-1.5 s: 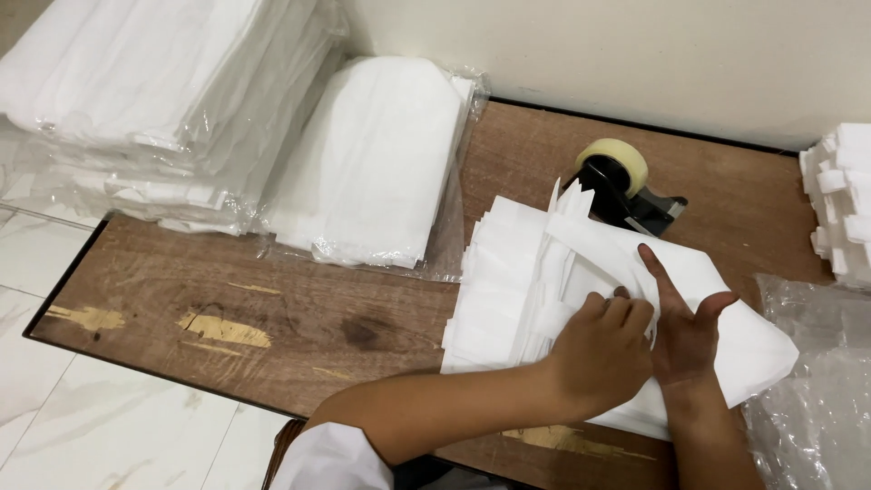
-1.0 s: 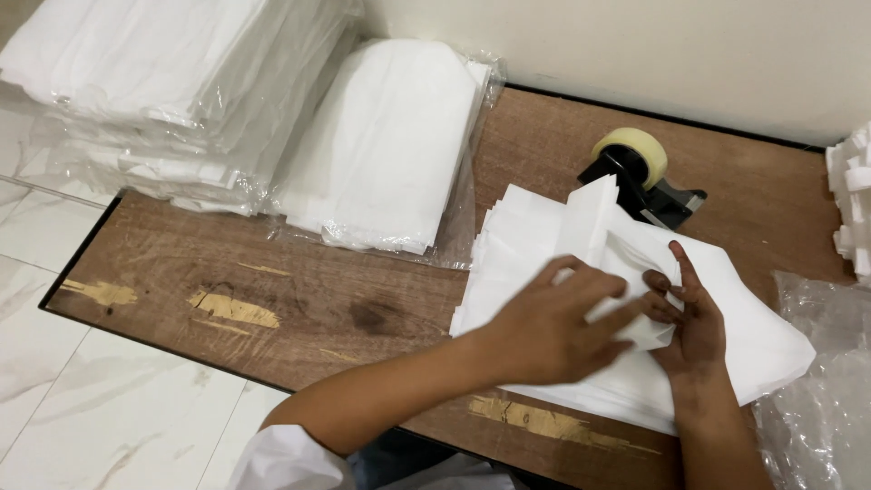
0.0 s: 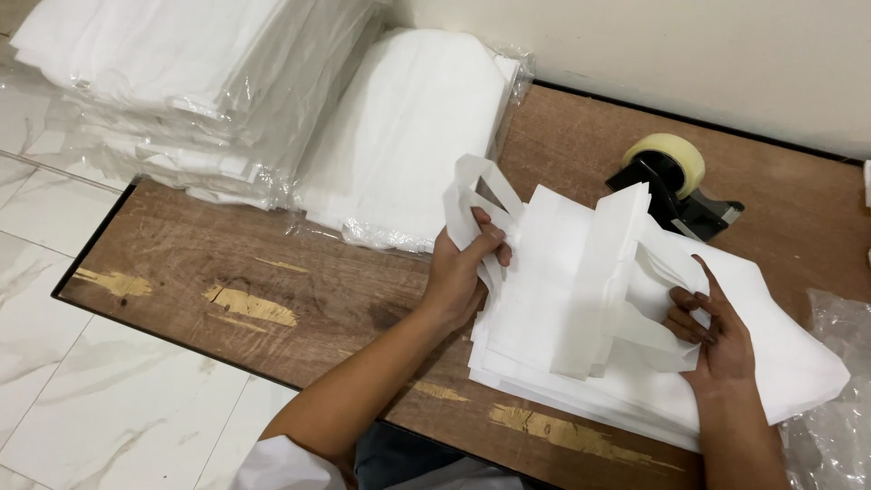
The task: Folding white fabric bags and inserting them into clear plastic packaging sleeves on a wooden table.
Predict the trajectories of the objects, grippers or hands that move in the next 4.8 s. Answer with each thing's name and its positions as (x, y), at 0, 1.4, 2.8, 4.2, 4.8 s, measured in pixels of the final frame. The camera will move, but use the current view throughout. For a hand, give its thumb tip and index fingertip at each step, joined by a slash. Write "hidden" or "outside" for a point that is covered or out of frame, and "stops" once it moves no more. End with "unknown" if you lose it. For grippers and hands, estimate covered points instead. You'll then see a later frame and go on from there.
left hand: (502, 231)/(489, 226) (549, 347)/(553, 277) (684, 336)/(683, 337) (543, 324)/(531, 309) (637, 323)/(609, 310)
right hand: (698, 297)/(696, 255) (731, 296)/(733, 252) (721, 290)/(694, 256) (720, 313)/(730, 261) (702, 311)/(711, 265)

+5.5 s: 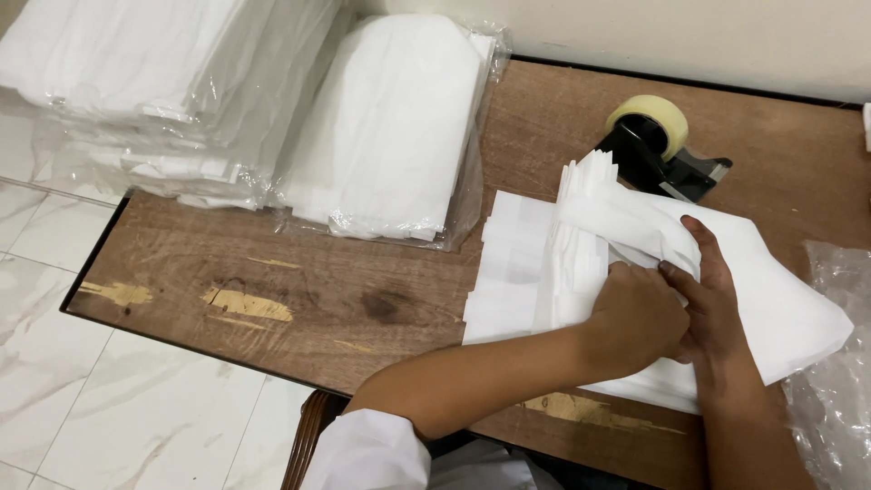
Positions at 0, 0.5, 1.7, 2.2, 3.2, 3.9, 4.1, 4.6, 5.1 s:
stack of white fabric bags with handles: (646, 293) (650, 299) (645, 297) (661, 294) (646, 299) (606, 295) stops
left hand: (688, 352)/(649, 304) (554, 294)/(552, 270) (479, 213)/(491, 210) (659, 300)/(661, 292) (536, 283)/(517, 213) (461, 265)/(436, 233) (472, 282)/(444, 245) (489, 372)/(466, 251) (483, 375)/(467, 270)
right hand: (663, 268)/(680, 225) (673, 263)/(689, 225) (675, 266)/(686, 225) (686, 250)/(683, 223) (539, 211)/(577, 157) (534, 188)/(527, 172) (518, 209)/(509, 177) (521, 220)/(518, 181) (530, 216)/(520, 177)

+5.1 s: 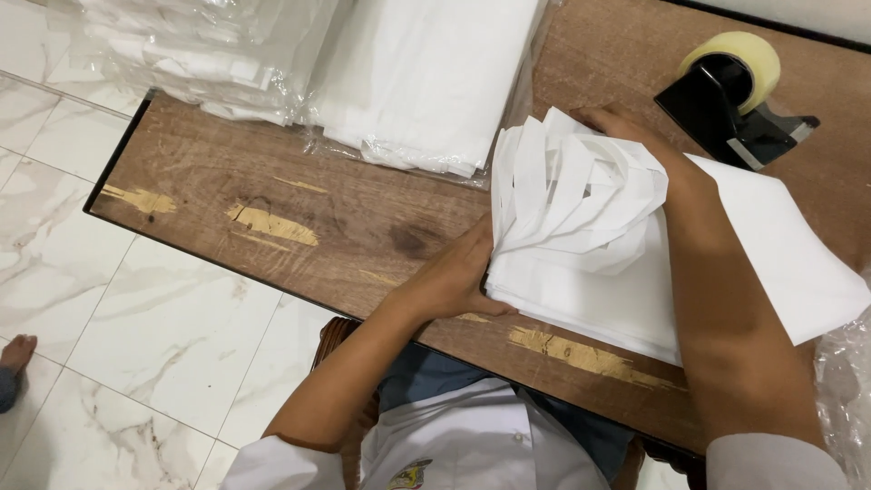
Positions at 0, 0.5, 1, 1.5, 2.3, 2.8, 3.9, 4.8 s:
stack of white fabric bags with handles: (653, 252) (654, 256) (660, 259) (673, 262) (678, 258) (679, 257) (693, 254) (698, 231)
black tape dispenser with tape roll: (731, 99) (731, 99) (731, 99) (731, 99) (731, 99) (731, 99) (731, 99) (758, 89)
left hand: (514, 317)/(512, 209) (513, 320)/(515, 209) (533, 297)/(532, 207) (530, 257)/(533, 222) (538, 264)/(546, 225) (538, 260)/(551, 213) (542, 308)/(571, 215) (555, 242)/(582, 165)
right hand: (583, 160)/(577, 115) (581, 163)/(572, 129) (572, 134)/(574, 135) (575, 152)/(584, 119) (529, 208)/(549, 127) (568, 192)/(564, 136) (585, 183)/(621, 128) (622, 147)/(681, 73)

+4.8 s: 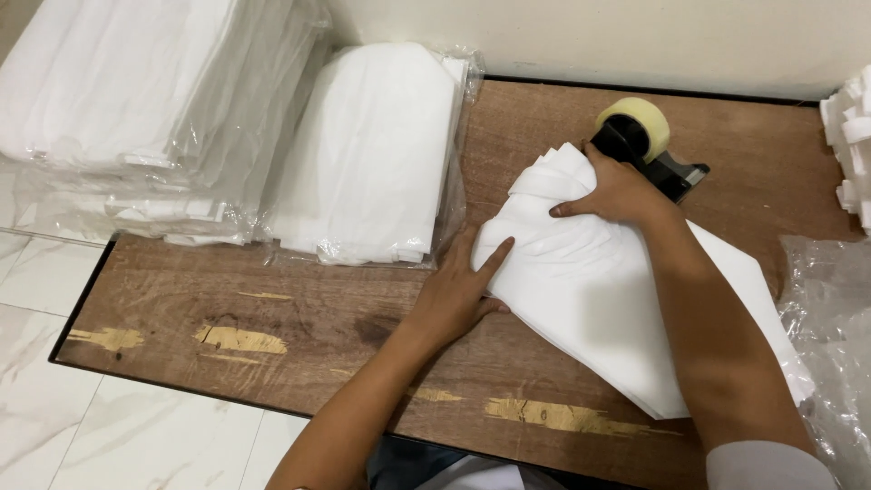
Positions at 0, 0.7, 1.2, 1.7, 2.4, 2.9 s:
stack of white fabric bags with handles: (626, 279) (626, 242) (604, 207) (580, 188) (588, 186) (590, 185)
black tape dispenser with tape roll: (642, 150) (774, 161) stops
left hand: (506, 310)/(513, 238) (522, 263)/(506, 225) (543, 196)/(529, 162) (528, 176)/(523, 149) (525, 174)/(518, 150) (542, 255)/(508, 188)
right hand: (543, 216)/(578, 146) (646, 153)/(715, 148) (636, 118)/(719, 105) (616, 98)/(637, 118) (632, 253)/(655, 192) (645, 279)/(655, 223)

